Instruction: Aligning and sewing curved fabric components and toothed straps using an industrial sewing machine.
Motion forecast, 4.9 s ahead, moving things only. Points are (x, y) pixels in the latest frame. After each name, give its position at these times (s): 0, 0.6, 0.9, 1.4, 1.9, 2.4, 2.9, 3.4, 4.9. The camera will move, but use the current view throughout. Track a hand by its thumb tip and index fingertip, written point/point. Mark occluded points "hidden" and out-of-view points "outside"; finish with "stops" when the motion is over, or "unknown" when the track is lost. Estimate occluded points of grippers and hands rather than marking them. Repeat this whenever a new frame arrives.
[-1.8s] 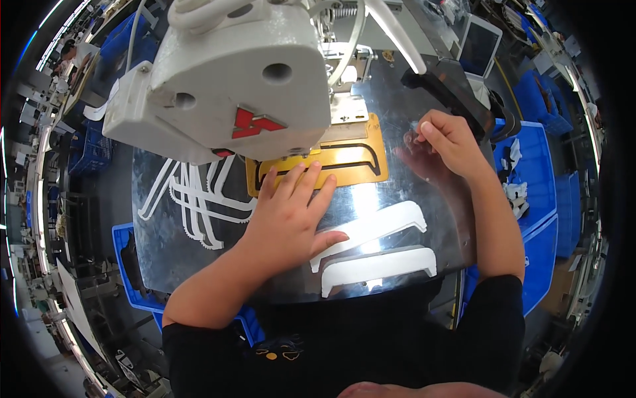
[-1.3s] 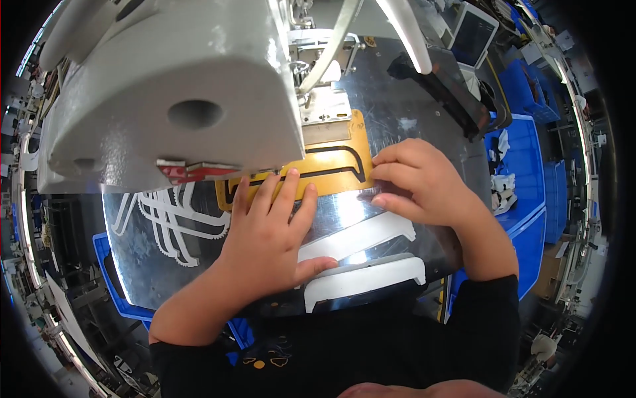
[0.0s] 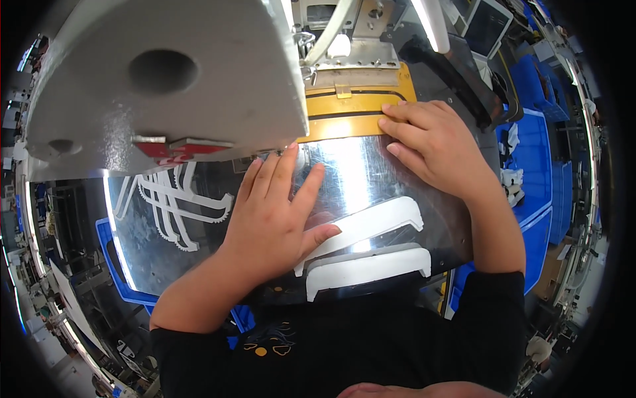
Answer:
yellow hinged sewing template: (333, 111) (336, 110) (339, 117) (321, 124) (299, 128) (292, 132) (283, 145) (287, 138) (260, 153)
left hand: (335, 229)/(316, 169) (311, 206)/(280, 154) (308, 204)/(276, 152) (292, 215)/(268, 153) (285, 211)/(257, 147) (283, 213)/(255, 144) (284, 210)/(253, 143) (285, 205)/(258, 142) (302, 249)/(286, 174)
right hand: (393, 147)/(388, 125) (393, 144)/(387, 125) (391, 148)/(387, 132) (379, 158)/(370, 139) (372, 169)/(359, 146) (374, 171)/(363, 148) stops

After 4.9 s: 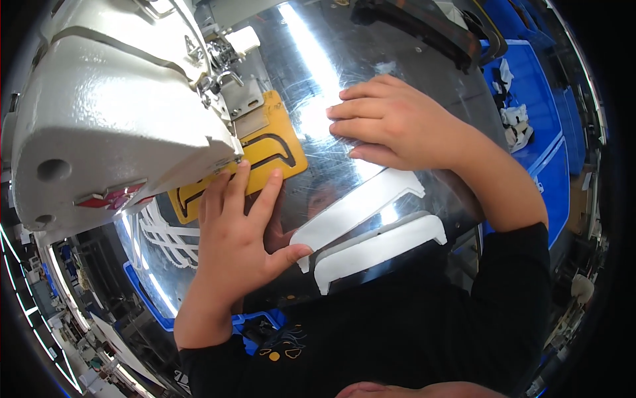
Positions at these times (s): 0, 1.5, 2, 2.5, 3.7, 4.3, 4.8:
yellow hinged sewing template: (240, 164) (313, 131) (331, 126) (327, 113) (324, 116) (326, 104) (327, 103)
dark plaid curved fabric piece: hidden hidden (330, 124) (326, 122) (276, 218) hidden hidden
white toothed strap: (135, 237) (135, 237) (135, 237) (135, 237) (135, 237) (135, 237) (93, 257)
left hand: (307, 245)/(272, 176) (318, 243)/(295, 185) (314, 240)/(290, 188) (310, 233)/(285, 184) (227, 251)/(225, 247) (137, 286)/(140, 284) (92, 274)/(92, 275)
right hand: (356, 148)/(340, 129) (371, 130)/(369, 111) (376, 85)/(373, 74) (382, 116)/(377, 95) (413, 135)/(406, 116) (385, 129)/(376, 118) (378, 129)/(373, 121)

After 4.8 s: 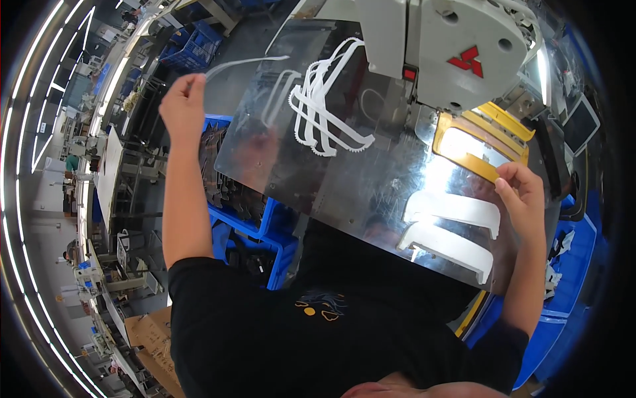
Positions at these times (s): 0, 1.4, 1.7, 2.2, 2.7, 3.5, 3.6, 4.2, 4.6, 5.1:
white toothed strap: (237, 63) (473, 148) (477, 150) (481, 148) (476, 142) (491, 144) (491, 144) (491, 144) (491, 144) hidden
white curved fabric piece: (453, 208) (453, 208) (453, 208) (453, 208) (453, 208) (450, 213) (454, 207) (469, 189) (484, 164) (478, 158)
left hand: (201, 77)/(196, 78) (421, 171)/(432, 144) (420, 172)/(432, 144) (420, 171)/(430, 147) (421, 171)/(430, 148) (437, 208)/(438, 199) (436, 204)/(438, 196) (411, 177)/(425, 179) (418, 165)/(434, 151) (428, 163)/(439, 142)
right hand: (498, 182)/(498, 176) (505, 176)/(520, 170) (505, 181)/(523, 175) (513, 187)/(521, 172) (486, 182)/(485, 166) (462, 225)/(459, 196) (467, 224)/(467, 200) (498, 205)/(502, 200) (515, 182)/(513, 190) (510, 172)/(516, 185)

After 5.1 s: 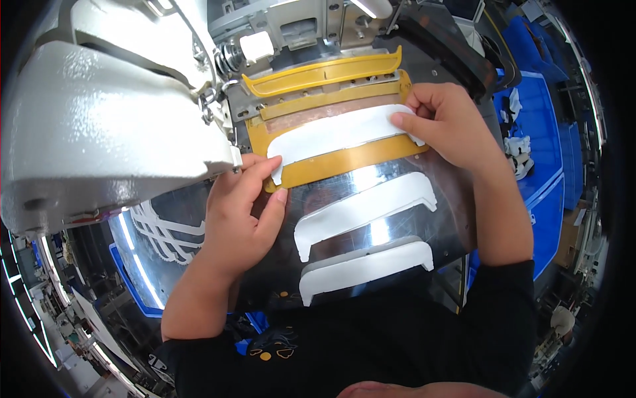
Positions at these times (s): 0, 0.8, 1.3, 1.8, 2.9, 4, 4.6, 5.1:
dark plaid curved fabric piece: hidden hidden hidden hidden (316, 142) (312, 146) (340, 135) (337, 137)
left hand: (279, 196)/(275, 162) (267, 204)/(269, 173) (278, 208)/(281, 171) (286, 219)/(267, 175) (283, 210)/(273, 187) (294, 216)/(280, 173) (287, 212)/(275, 176) (285, 215)/(272, 180)
right hand: (395, 117)/(414, 126) (392, 122)/(416, 129) (400, 146)/(393, 134) (410, 133)/(405, 114) (322, 131)/(326, 125) (314, 136)/(332, 127) (384, 123)/(403, 120) (382, 120)/(407, 119)

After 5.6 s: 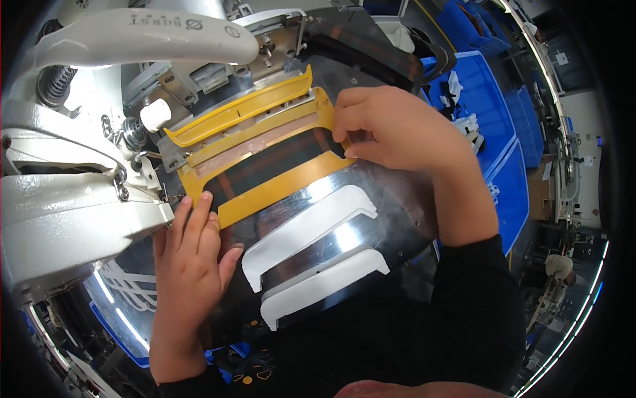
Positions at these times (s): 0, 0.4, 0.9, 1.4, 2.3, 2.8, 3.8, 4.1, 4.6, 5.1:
yellow hinged sewing template: (266, 159) (266, 159) (269, 151) (270, 158) (220, 185) (218, 185) (240, 148) (239, 139) (237, 140) (238, 154)
left hand: (230, 251)/(208, 218) (230, 250)/(207, 219) (237, 246)/(225, 226) (239, 251)/(227, 229) (251, 254)/(227, 209) (262, 259)/(228, 207) (269, 264)/(236, 215) (256, 257)/(223, 210) (242, 247)/(201, 208) (238, 245)/(194, 209)
right hand: (350, 152)/(352, 138) (365, 155)/(346, 152) (343, 66)/(325, 69) (357, 33)/(322, 62) (330, 64)/(316, 83) (295, 217)/(272, 185) (304, 180)/(290, 155) (302, 170)/(285, 142) (300, 169)/(284, 143) (297, 181)/(281, 159)

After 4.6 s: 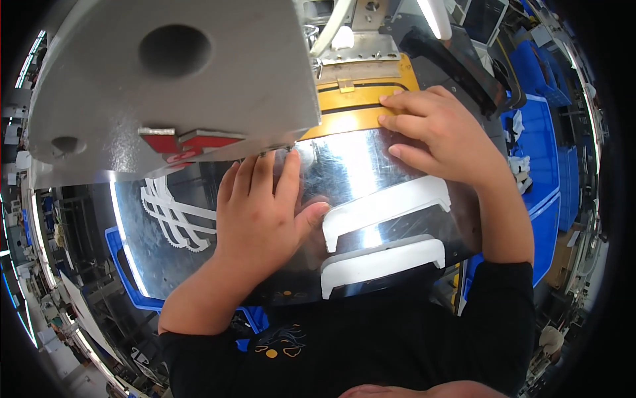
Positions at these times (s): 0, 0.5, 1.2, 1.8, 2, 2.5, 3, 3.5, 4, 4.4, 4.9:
yellow hinged sewing template: (340, 106) (337, 120) (305, 124) (311, 126) (304, 134) (295, 140) (292, 140) (286, 147) (253, 163) (275, 155) (284, 156)
left hand: (319, 206)/(293, 156) (316, 204)/(285, 155) (290, 200)/(266, 147) (293, 211)/(273, 154) (294, 209)/(275, 153) (290, 196)/(264, 141) (290, 196)/(258, 143) (289, 203)/(265, 148) (301, 224)/(275, 171) (323, 242)/(310, 172) (330, 247)/(319, 174)
right hand: (396, 149)/(387, 122) (392, 158)/(383, 134) (381, 160)/(368, 136) (375, 172)/(350, 142) stops

